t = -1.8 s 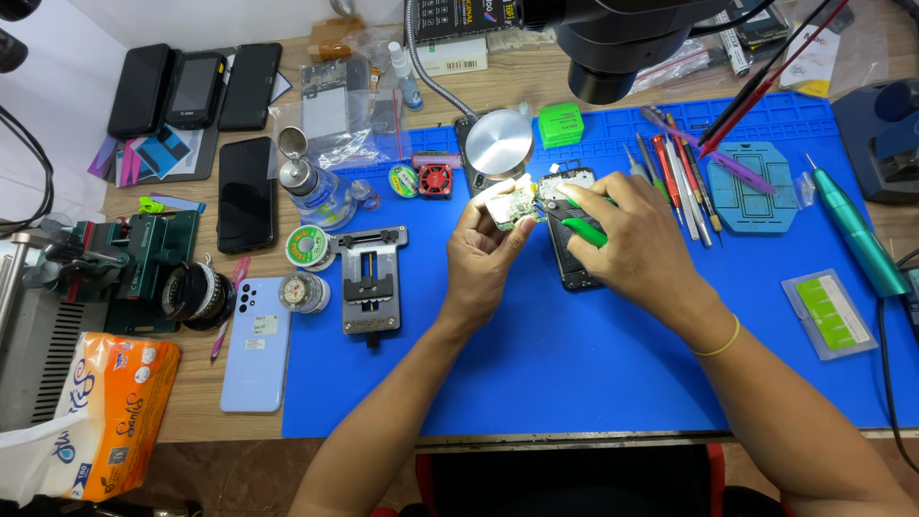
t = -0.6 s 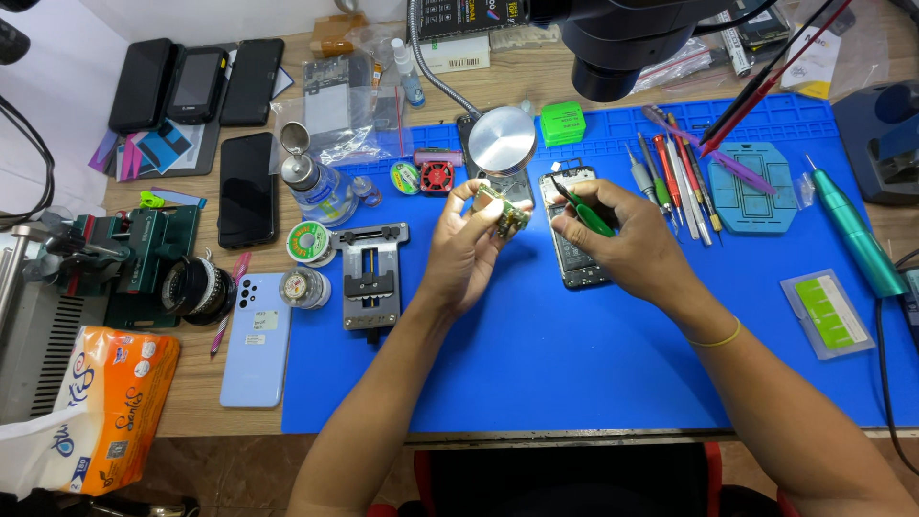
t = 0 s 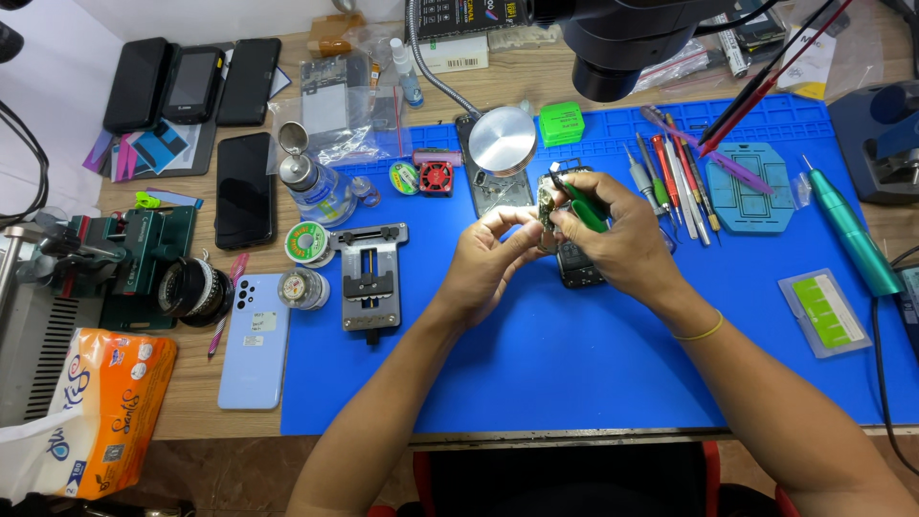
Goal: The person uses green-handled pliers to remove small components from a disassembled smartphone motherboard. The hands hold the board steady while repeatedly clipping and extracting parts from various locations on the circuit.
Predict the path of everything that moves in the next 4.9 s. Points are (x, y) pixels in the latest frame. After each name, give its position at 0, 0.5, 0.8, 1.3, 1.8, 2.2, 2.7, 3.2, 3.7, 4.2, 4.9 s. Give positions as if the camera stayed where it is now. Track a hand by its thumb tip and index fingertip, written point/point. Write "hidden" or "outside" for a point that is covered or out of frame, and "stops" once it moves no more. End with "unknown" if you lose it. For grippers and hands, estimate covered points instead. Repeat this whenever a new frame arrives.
green-handled pliers: (583, 207) (572, 227) (566, 235) (562, 237) (559, 235) (588, 220) (581, 224) (572, 227) (577, 218) (570, 229) (569, 229)
green smartphone motherboard: (546, 211) (514, 202) (508, 200) (508, 206) (509, 207) (526, 222) (518, 223) (525, 216) (510, 209) (509, 212) (517, 218)
small yellowish board component: hidden hidden hidden hidden hidden hidden hidden (538, 202) (524, 191) stops
left hand: (539, 224)/(535, 223) (530, 220)/(504, 186) (528, 218)/(494, 196) (523, 218)/(500, 205) (521, 217)/(502, 204) (513, 212)/(520, 181) (510, 216)/(512, 196) (527, 217)/(520, 193) (537, 227)/(505, 181) (538, 226)/(502, 180) (547, 234)/(515, 191)
right hand: (555, 214)/(559, 182) (559, 232)/(558, 196) (554, 241)/(554, 204) (564, 229)/(560, 207) (570, 232)/(559, 204) (587, 217)/(577, 183) (575, 226)/(572, 189) (545, 217)/(551, 229) (554, 224)/(560, 199) (558, 239)/(552, 198) (555, 237)/(547, 199)

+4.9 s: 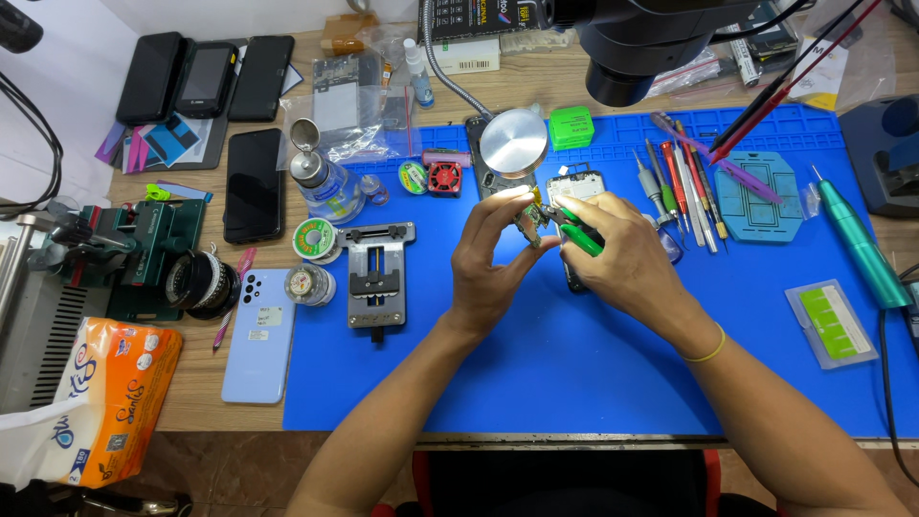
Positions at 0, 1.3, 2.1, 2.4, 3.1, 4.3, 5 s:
green-handled pliers: (577, 233) (577, 233) (573, 236) (573, 237) (578, 235) (626, 203) (618, 228)
green smartphone motherboard: (527, 220) (524, 217) (526, 221) (526, 222) (526, 223) (491, 200) (473, 191)
small yellowish board component: (534, 194) (533, 197) (531, 200) (530, 200) (534, 199) (587, 164) (542, 224)
left hand: (556, 237)/(526, 193) (548, 234)/(524, 190) (546, 233)/(521, 195) (550, 236)/(522, 197) (553, 235)/(528, 197) (499, 202)/(474, 170) (482, 199)/(475, 162)
right hand: (563, 240)/(556, 202) (563, 242)/(567, 236) (556, 242)/(561, 237) (555, 244)/(560, 238) (564, 244)/(561, 225) (625, 207)/(618, 189) (601, 236)/(610, 186)

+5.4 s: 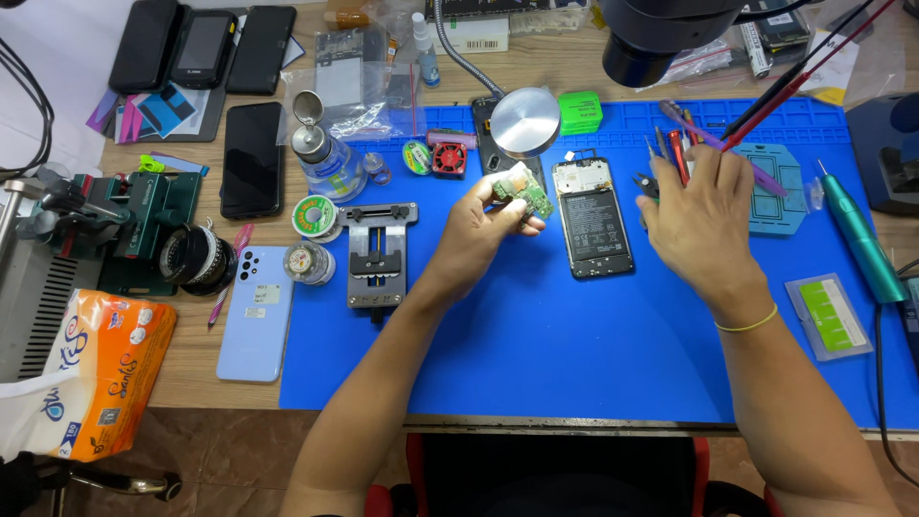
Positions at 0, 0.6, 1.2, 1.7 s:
green-handled pliers: (659, 192) (679, 199) stops
green smartphone motherboard: (523, 191) (547, 211) stops
right hand: (642, 199)/(660, 161) (570, 198)/(560, 187) (569, 210)/(565, 175) (559, 222)/(566, 178)

